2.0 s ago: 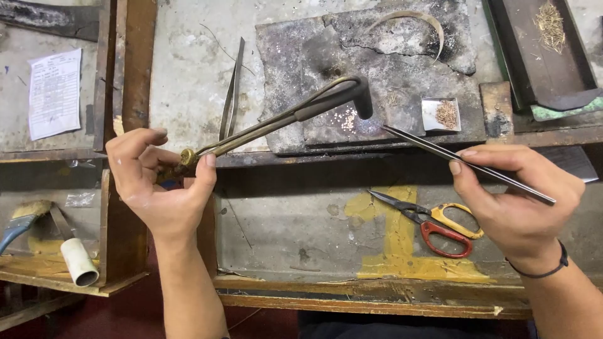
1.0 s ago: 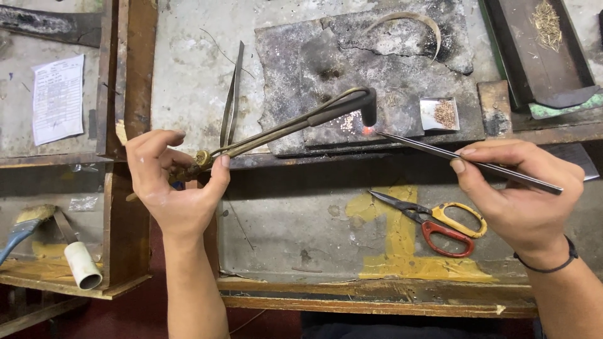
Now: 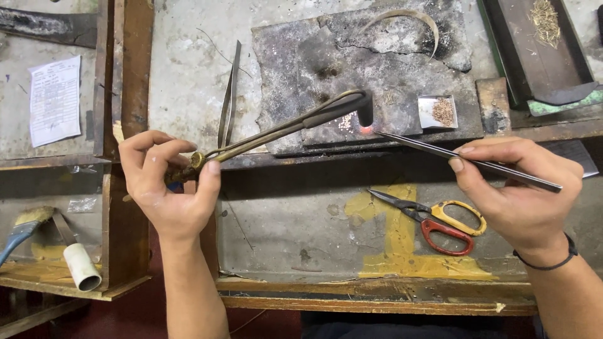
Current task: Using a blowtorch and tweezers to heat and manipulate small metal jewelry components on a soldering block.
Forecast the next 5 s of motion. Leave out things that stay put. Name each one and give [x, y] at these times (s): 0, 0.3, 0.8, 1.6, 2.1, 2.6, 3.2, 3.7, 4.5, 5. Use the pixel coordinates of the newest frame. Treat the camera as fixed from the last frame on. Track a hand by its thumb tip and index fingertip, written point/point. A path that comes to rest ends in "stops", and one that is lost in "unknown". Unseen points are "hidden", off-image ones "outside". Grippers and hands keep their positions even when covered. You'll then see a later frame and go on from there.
brass blowtorch: [271, 133] [272, 133] [262, 115] [248, 110] [227, 98] [238, 103] [249, 108] [251, 114] [262, 122] [265, 130]
left hand: [212, 160]/[194, 148] [217, 163]/[192, 151] [220, 161]/[198, 142] [201, 161]/[177, 153] [192, 162]/[172, 150] [192, 167]/[182, 161] [193, 166]/[182, 161] [196, 165]/[189, 158] [198, 169]/[192, 168] [203, 173]/[194, 165]
right hand: [456, 152]/[469, 154] [456, 152]/[468, 154] [458, 152]/[469, 154] [459, 153]/[467, 155] [469, 165]/[472, 160] [467, 167]/[472, 161] [460, 158]/[469, 158] [460, 156]/[469, 157] [462, 149]/[470, 151] [462, 149]/[471, 151]

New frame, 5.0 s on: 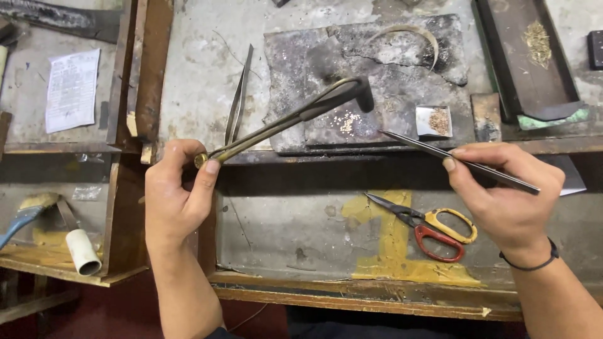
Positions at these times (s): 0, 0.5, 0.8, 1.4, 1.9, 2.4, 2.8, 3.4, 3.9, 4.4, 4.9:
brass blowtorch: [270, 127] [275, 132] [277, 134] [274, 135] [278, 137] [279, 136] [273, 134] [260, 117] [254, 115] stops
long steel tweezers: [459, 161] [461, 162] [464, 163] [466, 164] [463, 164] [463, 163] [462, 162] [460, 161] [464, 164] [444, 174] [524, 157]
left hand: [211, 162]/[203, 155] [215, 163]/[208, 156] [219, 163]/[209, 156] [212, 164]/[206, 157] [215, 164]/[209, 158] [215, 165]/[209, 159] [210, 164]/[204, 157] [193, 159]/[185, 151] stops
right hand: [450, 154]/[458, 156] [450, 158]/[460, 155] [453, 159]/[462, 159] [454, 159]/[466, 160] [451, 159]/[464, 160] [452, 158]/[468, 159] [451, 157]/[467, 157] [449, 156]/[464, 156] [452, 162]/[467, 160] [437, 167]/[445, 169] [516, 148]/[529, 146]

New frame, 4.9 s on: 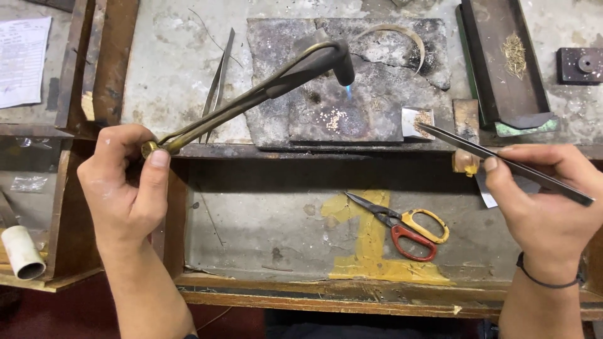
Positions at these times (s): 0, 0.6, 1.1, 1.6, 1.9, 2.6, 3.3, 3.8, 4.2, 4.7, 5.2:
brass blowtorch: [236, 106] [234, 106] [234, 104] [239, 108] [238, 108] [239, 108] [239, 110] [249, 112] [257, 119] [252, 117] [249, 116]
long steel tweezers: [504, 162] [507, 157] [474, 157] [458, 144] [468, 153] [465, 156] [462, 158] [446, 169] [451, 167] [453, 160] [458, 157]
left hand: [159, 151]/[151, 141] [158, 152]/[150, 142] [154, 151]/[147, 141] [161, 151]/[154, 144] [160, 151]/[152, 143] [162, 152]/[152, 143] [161, 153]/[154, 143] [172, 152]/[165, 143] [183, 154]/[175, 144] [178, 152]/[170, 143] [172, 152]/[165, 143]
right hand: [497, 153]/[509, 152] [497, 148]/[511, 148] [466, 152]/[482, 147] [454, 140]/[465, 140] [463, 149]/[476, 147] [461, 152]/[472, 154] [458, 153]/[468, 155] [442, 166]/[448, 169] [446, 164]/[456, 162] [450, 160]/[456, 156] [454, 156]/[461, 152]

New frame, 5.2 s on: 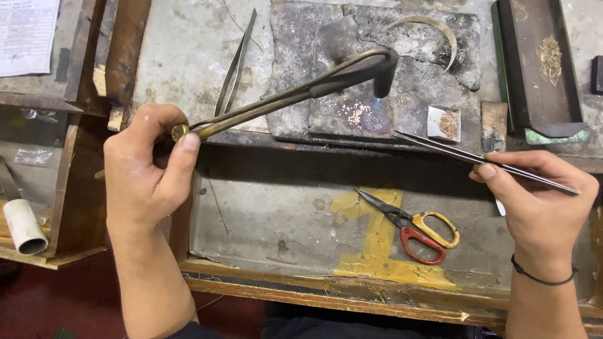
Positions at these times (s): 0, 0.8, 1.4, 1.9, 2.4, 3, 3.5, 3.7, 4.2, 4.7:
brass blowtorch: [271, 103] [277, 107] [278, 104] [279, 107] [277, 105] [253, 78] [267, 90] [267, 90] [269, 93] [274, 98]
long steel tweezers: [485, 162] [485, 159] [473, 162] [453, 157] [451, 155] [493, 154] [536, 149] [537, 149] [498, 151] [494, 148]
left hand: [189, 135]/[182, 125] [197, 135]/[190, 127] [201, 133]/[195, 124] [204, 133]/[198, 125] [201, 132]/[193, 123] [170, 126]/[162, 116] [183, 130]/[174, 120] [183, 132]/[175, 120] [186, 131]/[177, 123] [192, 132]/[185, 123]
right hand: [481, 161]/[489, 157] [481, 159]/[491, 153] [458, 158]/[467, 156] [449, 163]/[462, 159] [447, 161]/[460, 156] [493, 157]/[503, 153] [548, 150]/[557, 149] [551, 151]/[557, 146] [497, 148]/[506, 147] [493, 149]/[499, 146]

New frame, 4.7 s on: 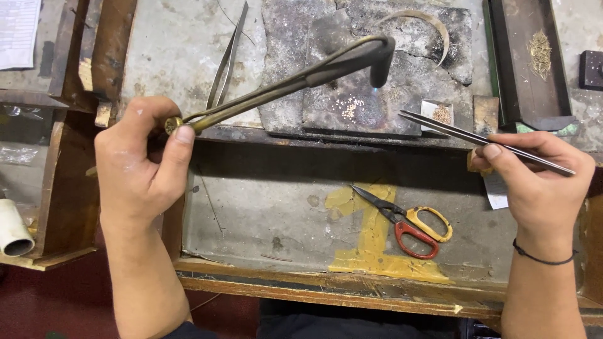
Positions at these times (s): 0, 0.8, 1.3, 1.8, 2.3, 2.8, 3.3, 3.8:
brass blowtorch: [268, 92] [273, 101] [274, 103] [274, 103] [270, 97] [260, 93] stops
long steel tweezers: [486, 142] [455, 150] [454, 149] [451, 148] [451, 148] [531, 146] [509, 145] [499, 141]
left hand: [184, 127]/[176, 118] [196, 129]/[187, 121] [197, 129]/[189, 120] [196, 129]/[188, 119] [189, 126]/[182, 122] [176, 126]/[166, 116] stops
right hand: [486, 143]/[492, 140] [456, 150]/[462, 150] [454, 150]/[461, 150] [452, 148]/[458, 147] [451, 148]/[458, 148] [547, 147]/[554, 148] [501, 142]/[513, 140] [496, 140]/[504, 138]

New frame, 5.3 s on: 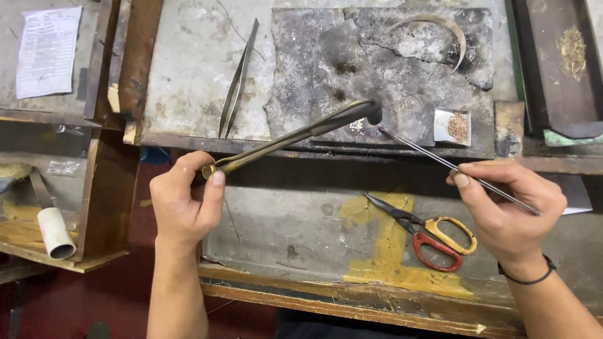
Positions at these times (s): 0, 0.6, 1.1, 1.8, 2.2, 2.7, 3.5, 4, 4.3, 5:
brass blowtorch: [282, 141] [280, 140] [276, 138] [275, 137] [259, 134] [256, 135] [261, 136] stops
long steel tweezers: [459, 170] [459, 170] [456, 167] [457, 166] [533, 166] [557, 159] [462, 168] [471, 165] [485, 163] [480, 167]
left hand: [216, 173]/[211, 160] [216, 172]/[209, 159] [211, 173]/[205, 162] [209, 173]/[202, 161] [192, 176]/[187, 163] stops
right hand: [458, 172]/[465, 170] [460, 171]/[465, 170] [454, 167]/[461, 166] [457, 166]/[462, 165] [548, 173]/[558, 172] [566, 161]/[582, 158] [460, 169]/[472, 168] [470, 163]/[478, 162] [486, 160]/[494, 159] [478, 161]/[486, 165]

